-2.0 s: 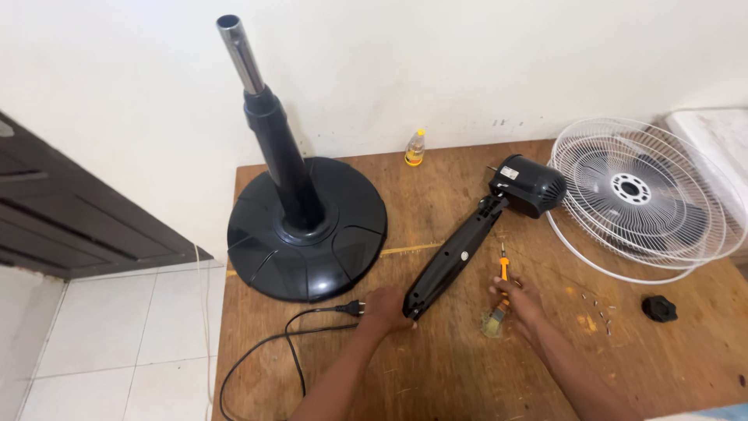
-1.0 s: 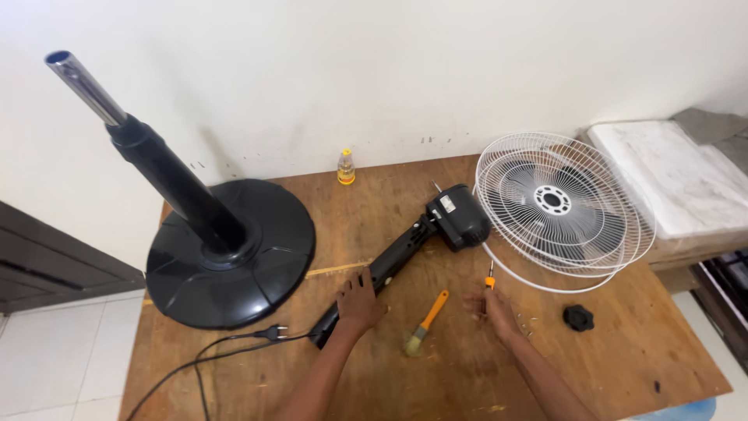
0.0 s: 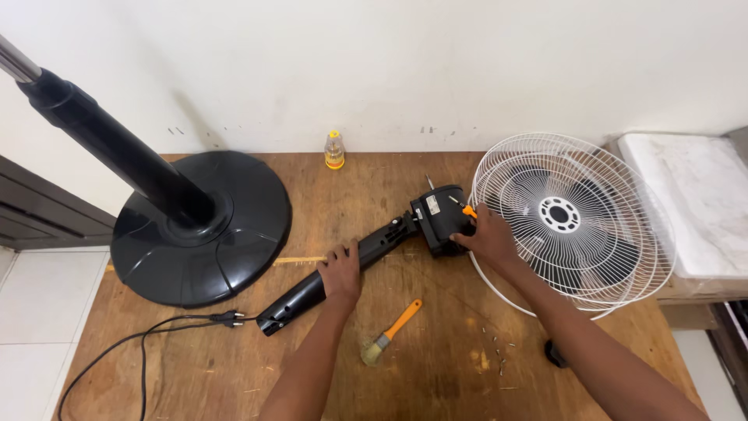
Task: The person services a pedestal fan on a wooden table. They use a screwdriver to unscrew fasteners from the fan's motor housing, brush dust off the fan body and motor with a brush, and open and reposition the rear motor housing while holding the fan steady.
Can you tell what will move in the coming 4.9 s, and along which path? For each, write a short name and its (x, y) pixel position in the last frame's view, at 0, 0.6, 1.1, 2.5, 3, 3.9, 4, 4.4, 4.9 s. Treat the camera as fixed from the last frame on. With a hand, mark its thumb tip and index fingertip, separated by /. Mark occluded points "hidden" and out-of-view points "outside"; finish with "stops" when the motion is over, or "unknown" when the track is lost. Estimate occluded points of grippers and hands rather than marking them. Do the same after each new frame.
black fan motor with control column and cord: (379, 242) (368, 251) (366, 258) (351, 226) (372, 270) (360, 271) stops
orange and black screwdriver: (470, 212) (466, 208) (463, 247) (461, 186) (451, 193) (508, 252) (521, 268) (534, 339) (527, 309)
left hand: (350, 275)/(351, 239) (348, 277)/(351, 242) (335, 296)/(344, 257) (337, 269)/(328, 233) (340, 302)/(352, 268) (427, 257)/(429, 237) (454, 273)/(459, 257) (464, 326)/(476, 318) (447, 332)/(464, 316)
right hand: (453, 241)/(476, 219) (447, 250)/(466, 209) (441, 279)/(462, 237) (423, 196)/(447, 198) (415, 213)/(452, 197) (486, 258)/(501, 267) (498, 275)/(514, 286) (535, 336)/(534, 349) (527, 306)/(527, 313)

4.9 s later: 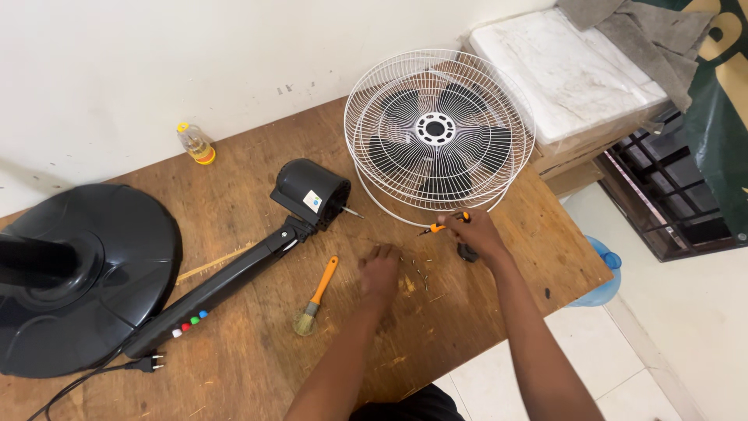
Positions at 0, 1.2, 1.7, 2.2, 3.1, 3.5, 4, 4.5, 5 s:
orange and black screwdriver: (443, 225) (381, 180) (322, 190) (325, 191) (332, 188) (331, 191) (329, 187) (334, 212) (333, 214)
left hand: (389, 273)/(398, 253) (294, 234)/(293, 232) (317, 236)/(319, 231) (322, 239)/(321, 231) (324, 235)/(325, 232) stops
right hand: (441, 222)/(445, 227) (383, 167)/(382, 178) (317, 179)/(324, 185) (320, 182)/(327, 192) (328, 179)/(335, 189) (325, 181)/(332, 189) (325, 185)/(330, 187) (329, 213)/(335, 213) (327, 217)/(331, 215)

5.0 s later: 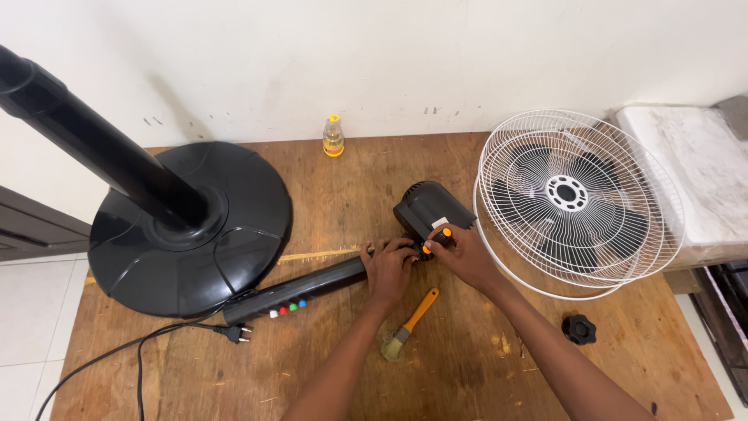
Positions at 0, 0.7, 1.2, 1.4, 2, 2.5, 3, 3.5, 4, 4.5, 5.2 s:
left hand: (412, 258)/(416, 256) (418, 254)/(416, 243) (422, 252)/(418, 242) (422, 252)/(419, 240) (422, 253)/(418, 241) (421, 254)/(416, 245) (422, 256)/(418, 244) (398, 260)/(415, 233) (396, 264)/(392, 240) (354, 287)/(355, 245) (340, 289)/(328, 258)
right hand: (428, 244)/(431, 242) (416, 243)/(434, 241) (429, 232)/(426, 224) (422, 232)/(435, 227) (418, 237)/(436, 233) (414, 241)/(436, 235) (413, 242)/(435, 235) (419, 239)/(444, 234) (423, 245)/(434, 236) (430, 250)/(439, 243) (423, 237)/(436, 230)

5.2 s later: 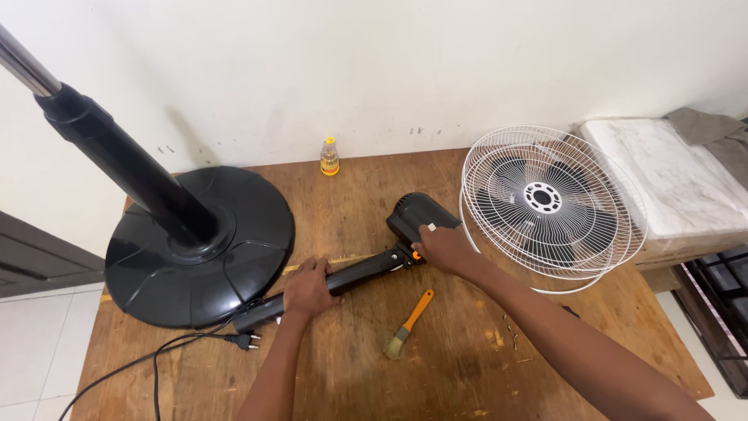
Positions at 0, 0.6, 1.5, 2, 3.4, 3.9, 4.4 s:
right hand: (416, 247)/(428, 240) (427, 250)/(440, 231) (418, 249)/(428, 235) (416, 245)/(429, 238) (414, 248)/(430, 240) (413, 245)/(429, 236) (416, 247)/(427, 231)

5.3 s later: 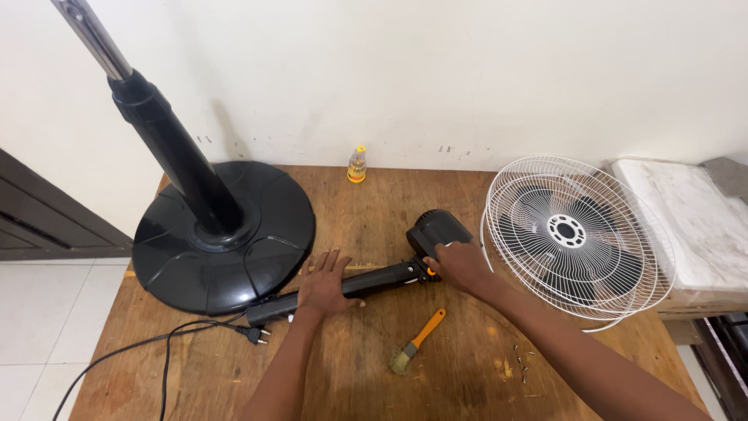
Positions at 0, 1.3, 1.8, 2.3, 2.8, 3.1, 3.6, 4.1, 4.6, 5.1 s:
orange and black screwdriver: (431, 269) (430, 268) (430, 270) (429, 270) (430, 271) (433, 270) (427, 267) (454, 253) (459, 333) (462, 331)
orange-handled brush: (418, 340) (418, 340) (418, 340) (418, 340) (418, 340) (418, 340) (418, 340) (418, 340) (418, 340) (415, 305)
left hand: (363, 307)/(347, 257) (360, 308)/(346, 261) (361, 308)/(347, 260) (361, 309)/(347, 261) (361, 308)/(347, 261) (362, 308)/(348, 261) (363, 308)/(348, 263) (358, 312)/(349, 263) (350, 309)/(341, 274) (351, 311)/(340, 277)
right hand: (428, 263)/(444, 257) (426, 268)/(436, 258) (431, 269)/(436, 253) (430, 263)/(444, 261) (438, 271)/(435, 257) (439, 270)/(450, 263) (428, 270)/(438, 254) (453, 254)/(461, 254) (466, 328)/(462, 320) (433, 310)/(439, 302)

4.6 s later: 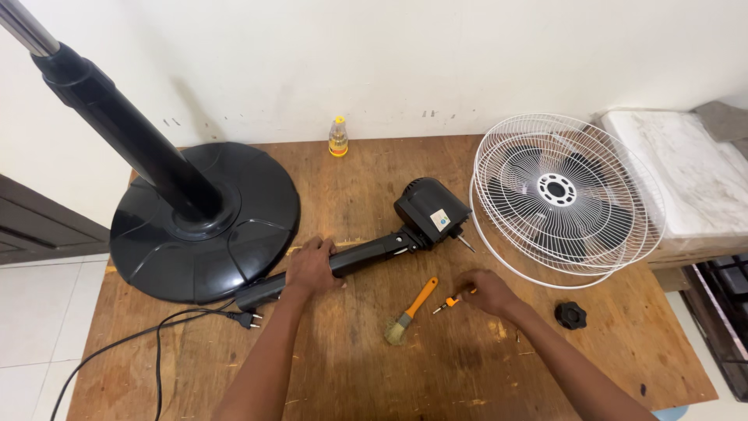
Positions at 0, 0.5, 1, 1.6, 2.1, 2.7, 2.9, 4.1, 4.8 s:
black fan motor with control column and cord: (367, 253) (369, 255) (370, 256) (369, 256) (369, 255) (369, 259) (371, 258) (390, 265) (375, 261)
orange-handled brush: (411, 311) (408, 276) (432, 233) (435, 222) (422, 232) (418, 228) (426, 221) (414, 228) (397, 224)
left hand: (344, 285)/(332, 251) (345, 287)/(332, 254) (345, 289)/(334, 257) (344, 288)/(333, 258) (344, 289)/(333, 258) (352, 289)/(335, 227) (353, 289)/(338, 234) (356, 291)/(355, 263) (310, 309)/(300, 277)
right hand: (461, 294)/(457, 286) (427, 279)/(433, 271) (437, 230)/(441, 231) (439, 216)/(443, 219) (429, 220)/(430, 223) (431, 215)/(432, 219) (434, 212)/(437, 217) (412, 216)/(423, 220) (395, 214)/(406, 218)

